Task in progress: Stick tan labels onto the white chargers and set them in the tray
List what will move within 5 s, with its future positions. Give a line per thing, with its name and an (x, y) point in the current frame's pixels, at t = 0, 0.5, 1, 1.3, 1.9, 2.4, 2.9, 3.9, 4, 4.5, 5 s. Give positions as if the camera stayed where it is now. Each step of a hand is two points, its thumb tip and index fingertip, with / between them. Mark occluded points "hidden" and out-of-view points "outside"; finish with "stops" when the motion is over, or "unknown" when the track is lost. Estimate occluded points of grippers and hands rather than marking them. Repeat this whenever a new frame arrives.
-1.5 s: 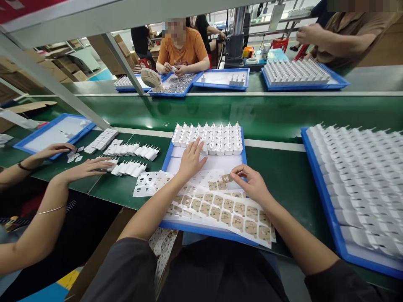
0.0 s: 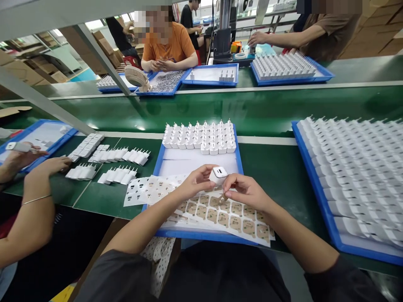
white charger: (218, 175) (218, 181) (217, 181) (218, 181) (218, 180) (218, 181) (218, 182) (218, 182) (219, 181) (220, 183) (219, 185)
tan label: (223, 197) (223, 181) (222, 181) (222, 181) (221, 181) (221, 181) (221, 182) (221, 182) (221, 181) (222, 182) (220, 188)
left hand: (218, 185)/(219, 169) (218, 186)/(221, 173) (220, 188)/(221, 174) (219, 187)/(222, 174) (220, 187)/(221, 174) (219, 187)/(221, 174) (219, 187)/(222, 175) (219, 186)/(222, 175) (219, 186)/(221, 174) (220, 187)/(219, 179) (220, 188)/(220, 184)
right hand: (225, 194)/(225, 193) (229, 176)/(230, 176) (227, 176)/(229, 177) (228, 176)/(229, 177) (227, 176)/(228, 177) (226, 177)/(229, 177) (225, 176)/(228, 178) (225, 176)/(227, 177) (224, 175)/(227, 174) (218, 188)/(223, 178) (223, 182)/(224, 180)

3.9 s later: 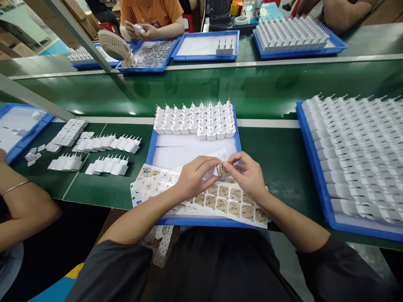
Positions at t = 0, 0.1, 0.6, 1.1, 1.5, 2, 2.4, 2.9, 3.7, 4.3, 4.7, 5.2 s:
white charger: (217, 169) (218, 169) (220, 171) (218, 173) (219, 174) (217, 172) (218, 173) (219, 172) (195, 146) (109, 137) (120, 174) (113, 164)
left hand: (218, 174)/(221, 162) (218, 174)/(220, 162) (219, 175)/(218, 167) (219, 176)/(219, 172) (219, 176)/(219, 175) (217, 176)/(216, 168) (221, 178)/(221, 175) (220, 176)/(217, 165) (196, 150)/(195, 138) (126, 147)/(100, 135) (130, 171)/(122, 170) (120, 167)/(113, 162)
right hand: (224, 163)/(227, 164) (224, 163)/(226, 161) (217, 176)/(222, 166) (223, 170)/(224, 168) (225, 171)/(224, 167) (218, 181)/(220, 166) (221, 173)/(223, 169) (223, 176)/(218, 176) (155, 237)/(153, 233) (159, 231)/(159, 229) stops

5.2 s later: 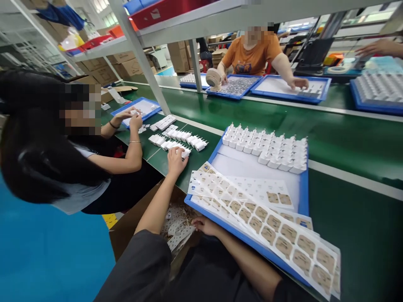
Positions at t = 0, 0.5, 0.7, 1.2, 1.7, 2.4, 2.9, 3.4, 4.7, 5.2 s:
white charger: (264, 158) (264, 158) (264, 158) (264, 158) (264, 158) (264, 158) (266, 159) (258, 161) (278, 198) (277, 199)
nearly empty white label sheet: (252, 190) (252, 190) (248, 195) (244, 197) (249, 196) (254, 194) (268, 181) stops
left hand: (187, 157)/(185, 152) (258, 189)/(256, 179) (262, 198)/(261, 185) (259, 195)/(259, 190) (270, 197)/(265, 200) (263, 180)/(262, 165) (261, 165)/(269, 157) (254, 165)/(257, 160) (282, 207)/(279, 194) (281, 207)/(279, 194)
right hand: (189, 226)/(187, 224) (242, 251)/(235, 249) outside (281, 206)/(272, 202) (274, 203)/(267, 198) (292, 193)/(290, 195) (287, 196)/(284, 197) (282, 198)/(282, 201) (289, 198)/(290, 198) (287, 198)/(289, 199)

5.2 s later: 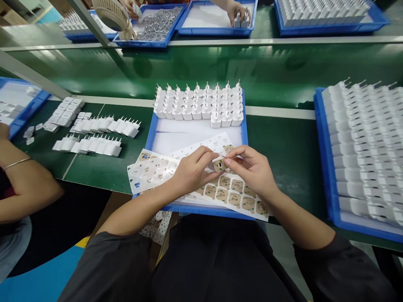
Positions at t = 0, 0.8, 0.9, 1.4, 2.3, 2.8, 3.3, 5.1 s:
white charger: (218, 164) (218, 163) (218, 164) (218, 164) (216, 161) (219, 164) (218, 167) (172, 116)
left hand: (223, 169)/(219, 158) (223, 168)/(218, 158) (223, 168)/(218, 159) (223, 169)/(218, 160) (223, 167)/(216, 155) (222, 167)/(220, 162) (222, 168)/(220, 164) (174, 125)/(164, 107)
right hand: (225, 160)/(227, 160) (223, 161)/(225, 160) (223, 161)/(225, 160) (223, 161)/(225, 161) (222, 161)/(217, 152) (217, 168)/(221, 161) (224, 163)/(222, 160) (139, 223)/(137, 219)

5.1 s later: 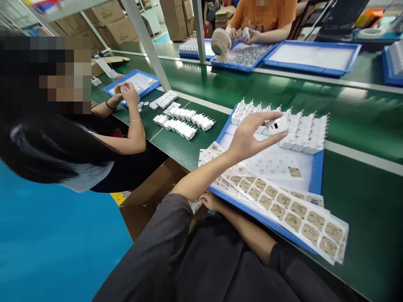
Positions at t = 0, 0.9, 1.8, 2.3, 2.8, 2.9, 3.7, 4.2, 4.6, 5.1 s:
white charger: (277, 126) hidden (202, 139) stops
white charger: (286, 142) (286, 142) (286, 142) (286, 142) (286, 142) (286, 142) (277, 145) (300, 178) (295, 184) (294, 186)
tan label: (295, 172) (295, 172) (293, 184) (292, 190) (302, 183) (301, 182) (297, 180) (300, 195) (297, 192) (293, 189)
nearly empty white label sheet: (268, 165) (268, 165) (269, 181) (271, 182) (262, 175) (261, 163) stops
left hand: (285, 132)/(281, 118) (221, 140)/(219, 130) (301, 179)/(298, 170) (303, 177)/(299, 170) (291, 173)/(289, 159) (289, 159)/(289, 144) (279, 152)/(280, 144) (304, 184)/(307, 173) (293, 189)/(299, 178) (294, 193)/(297, 181)

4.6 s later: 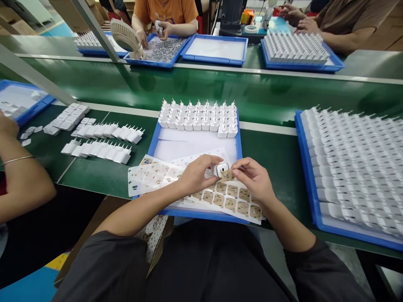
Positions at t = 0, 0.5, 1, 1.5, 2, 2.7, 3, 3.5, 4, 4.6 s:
left hand: (219, 177)/(220, 166) (221, 180)/(220, 169) (221, 181)/(220, 169) (221, 181)/(220, 169) (221, 181)/(220, 170) (223, 179)/(221, 169) (221, 176)/(218, 166) (221, 177)/(220, 170) (225, 181)/(223, 176) (223, 182)/(222, 181)
right hand: (233, 170)/(234, 170) (231, 168)/(232, 168) (230, 168)/(231, 168) (230, 168)/(231, 168) (229, 169)/(232, 168) (229, 167)/(230, 167) (226, 177)/(225, 163) (223, 180)/(226, 168) (221, 182)/(227, 172) (230, 176)/(231, 175)

